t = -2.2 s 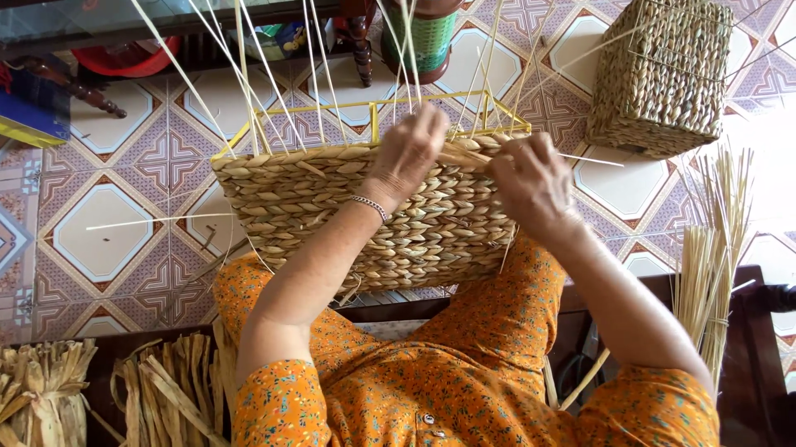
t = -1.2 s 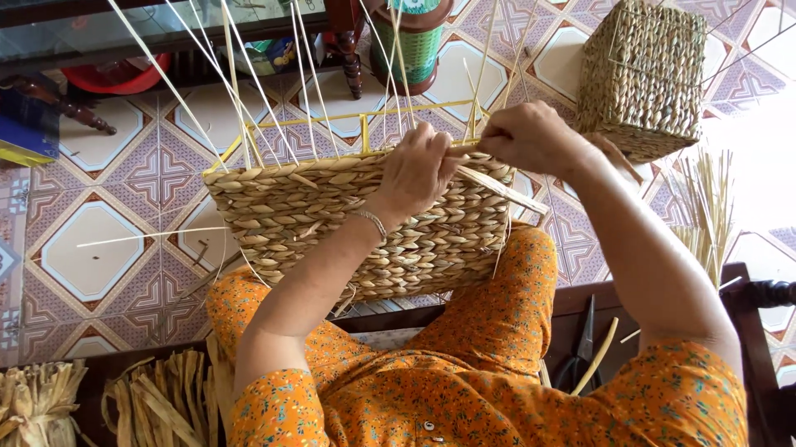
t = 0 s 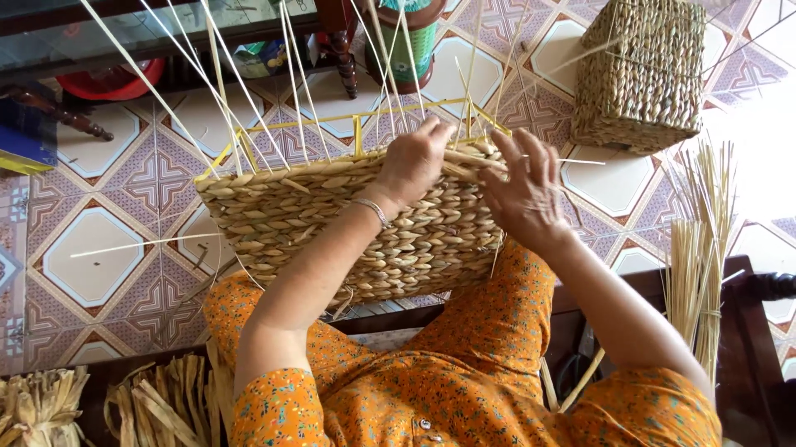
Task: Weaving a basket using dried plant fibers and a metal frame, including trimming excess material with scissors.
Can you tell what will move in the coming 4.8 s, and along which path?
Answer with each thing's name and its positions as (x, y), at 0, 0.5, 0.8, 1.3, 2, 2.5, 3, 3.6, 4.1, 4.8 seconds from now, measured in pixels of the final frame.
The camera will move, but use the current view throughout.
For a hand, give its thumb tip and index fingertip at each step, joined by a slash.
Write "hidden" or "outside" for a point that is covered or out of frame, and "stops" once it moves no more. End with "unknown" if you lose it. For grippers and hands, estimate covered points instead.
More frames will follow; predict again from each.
long dried fiber weaving strand: (466, 159) (479, 143) (488, 137) (462, 146) (495, 158) (496, 137) (482, 146) (483, 153) (503, 156) (509, 138)
left hand: (442, 136)/(451, 125) (465, 174)/(456, 158) (459, 151)/(453, 145) (434, 146)/(438, 152) (450, 124)/(446, 109) (482, 164)/(475, 146) (458, 147)/(460, 142) (465, 124)/(463, 98) (472, 139)/(478, 141) (482, 147)/(483, 140)
right hand: (483, 178)/(489, 170) (509, 132)/(517, 138) (508, 142)/(515, 141) (464, 146)/(486, 151) (504, 186)/(500, 183) (520, 121)/(523, 130) (485, 141)/(506, 139) (491, 159)/(503, 160) (523, 165)/(530, 159) (530, 135)/(534, 131)

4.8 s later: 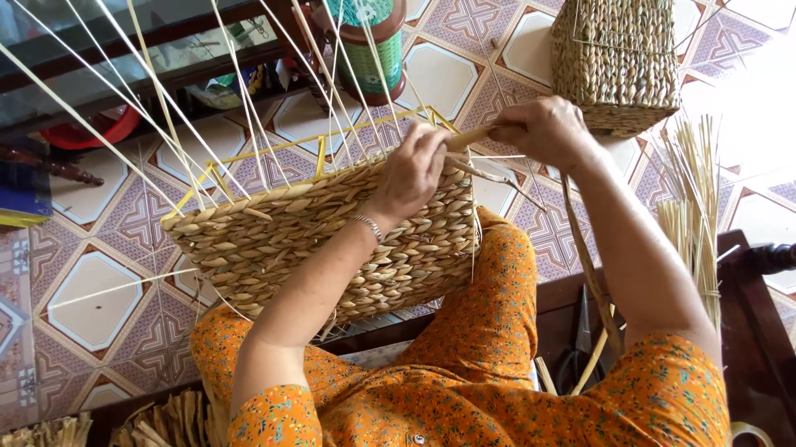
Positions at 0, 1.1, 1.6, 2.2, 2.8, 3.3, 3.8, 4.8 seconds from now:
long dried fiber weaving strand: (473, 137) (472, 137) (485, 138) (477, 154) (481, 156) (459, 155) (450, 151) (458, 166)
left hand: (448, 149)/(448, 142) (433, 128)/(432, 130) (444, 156)/(439, 150) (447, 129)/(437, 124) (441, 148)/(440, 149) (438, 158)/(440, 157) (439, 143)/(439, 145) (447, 154)/(438, 150)
right hand: (493, 131)/(497, 126) (452, 155)/(452, 161) (454, 141)/(462, 136) (486, 146)/(481, 151) (509, 178)/(498, 170) (463, 156)/(459, 143) (450, 165)/(449, 150) (457, 150)/(447, 149)

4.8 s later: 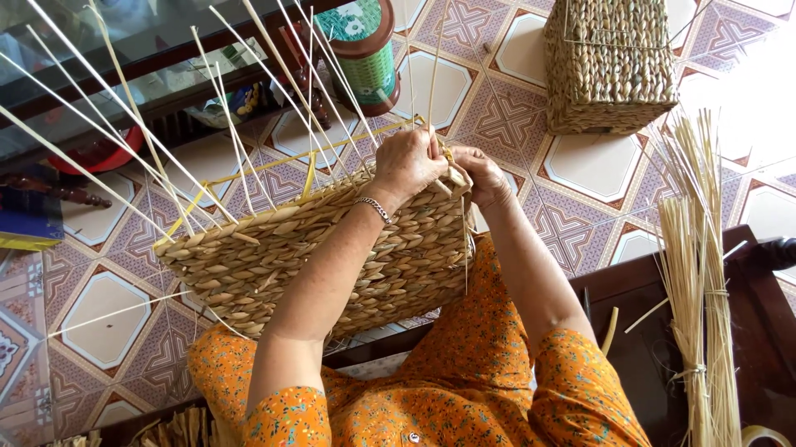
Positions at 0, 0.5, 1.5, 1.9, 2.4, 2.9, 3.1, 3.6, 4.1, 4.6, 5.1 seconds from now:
long dried fiber weaving strand: (455, 171) (459, 165) (475, 147) (463, 159) (447, 156) (448, 157) (443, 159) (435, 163) (451, 164) (451, 181) (453, 165)
left hand: (443, 161)/(434, 157) (448, 163)/(448, 145) (437, 158)/(433, 153) (436, 161)/(430, 165) (433, 153)/(434, 156) (436, 150)/(430, 164) (431, 149)/(437, 155) (427, 159)/(434, 159) (413, 148)/(404, 145) (388, 149)/(375, 126) (429, 120)/(428, 124)
right hand: (454, 156)/(444, 156) (470, 119)/(463, 126) (529, 111)/(518, 109) (480, 143)/(479, 138) (454, 159)/(451, 154) (455, 172)/(447, 165) (445, 169)/(445, 164) (442, 166)/(449, 161) (445, 178)/(448, 143) (443, 157)/(441, 154) (463, 171)/(467, 161)

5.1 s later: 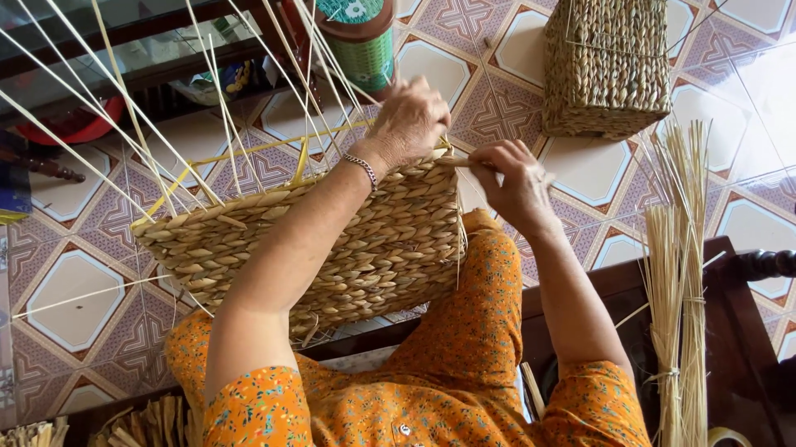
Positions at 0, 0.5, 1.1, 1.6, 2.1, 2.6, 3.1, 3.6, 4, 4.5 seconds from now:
long dried fiber weaving strand: (460, 163) (459, 163) (444, 147) (419, 133) (415, 152) (420, 154) (439, 147) (445, 138) (450, 130) (456, 120)
left hand: (436, 115)/(435, 119) (428, 145)/(420, 149) (413, 159)/(425, 147) (408, 154)/(408, 118) (403, 159)/(404, 153) (404, 169)/(416, 145) (398, 148)/(402, 145) (450, 136)/(463, 116) (494, 137)/(505, 121) (350, 238)/(354, 229)
right hand: (469, 169)/(474, 159) (452, 147)/(454, 139) (458, 151)/(456, 146) (469, 133)/(432, 140) (452, 151)/(438, 158) (439, 158)/(432, 155) (437, 153)/(436, 147) (432, 160)/(448, 139) (450, 137)/(465, 131) (480, 107)/(479, 107)

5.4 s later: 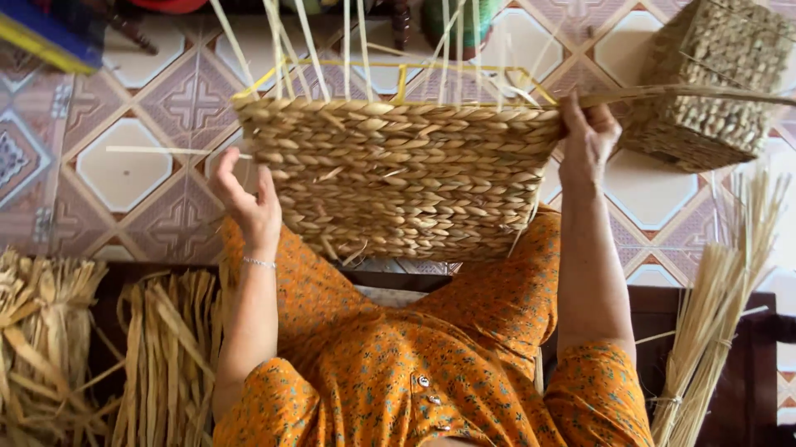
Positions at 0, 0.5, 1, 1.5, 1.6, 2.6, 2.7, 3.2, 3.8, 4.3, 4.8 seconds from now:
black scissors: (618, 330) (618, 330) (618, 330) (618, 330) (618, 330) (618, 330) (618, 330) (618, 330) (576, 334) (512, 266) (395, 244)
long dried fiber weaving strand: (634, 93) (572, 106) (597, 104) hidden hidden (576, 94) (574, 91) hidden hidden (523, 105) (509, 102)
short yellowish fiber offcut: hidden hidden hidden hidden hidden (710, 389) (681, 380) (674, 347) (600, 343) stops
left hand: (269, 170)/(246, 154) (255, 188)/(245, 185) (257, 124)/(264, 134) (266, 128)/(274, 120) (259, 122)/(253, 114) (310, 163)/(304, 161) (312, 161)/(304, 158) (297, 173)/(286, 171) (287, 172)/(288, 178) (359, 226)/(353, 210) (359, 211)/(358, 215)
right hand: (572, 96)/(568, 103) (562, 132)/(553, 131) (543, 170)/(554, 151) (571, 156)/(577, 117) (561, 166)/(575, 132) (593, 343)/(607, 351) (574, 357)/(594, 366) (600, 357)/(609, 359) (565, 352)/(592, 344) (527, 287)/(548, 262) (446, 262)/(436, 230)

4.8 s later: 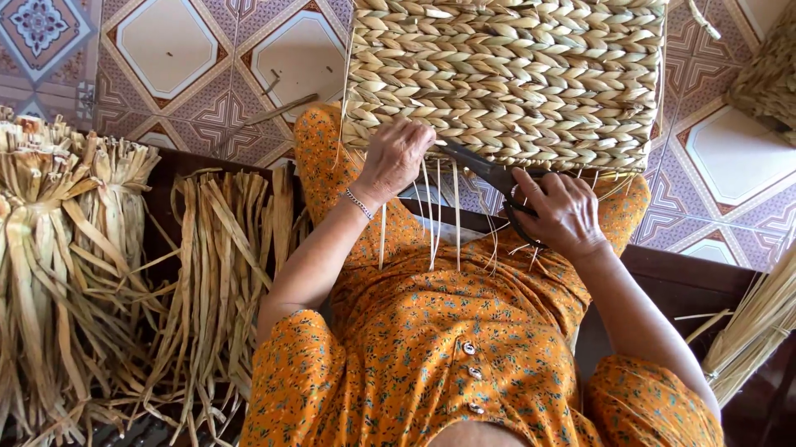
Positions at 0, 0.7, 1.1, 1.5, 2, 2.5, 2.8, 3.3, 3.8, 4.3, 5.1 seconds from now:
black scissors: (498, 180) (505, 181) (494, 181) (496, 172) (488, 168) (473, 162) (456, 157) (457, 157) (460, 160) (494, 161) (482, 155)
left hand: (430, 135)/(429, 139) (385, 112)/(383, 113) (421, 127)/(418, 122) (421, 131)/(417, 125) (424, 129)/(417, 126) (402, 102)/(399, 103) (406, 110)/(402, 110) (394, 95)/(391, 98) (373, 80)/(371, 80) (363, 89)/(367, 92) (414, 109)/(413, 108)
right hand: (516, 209)/(516, 170) (516, 206)/(520, 172) (508, 214)/(516, 174) (513, 203)/(514, 161) (504, 196)/(502, 157) (486, 188)/(486, 148) (469, 182)/(467, 140) (473, 184)/(470, 144) (474, 188)/(469, 147) (502, 189)/(507, 148) (491, 186)/(494, 142)

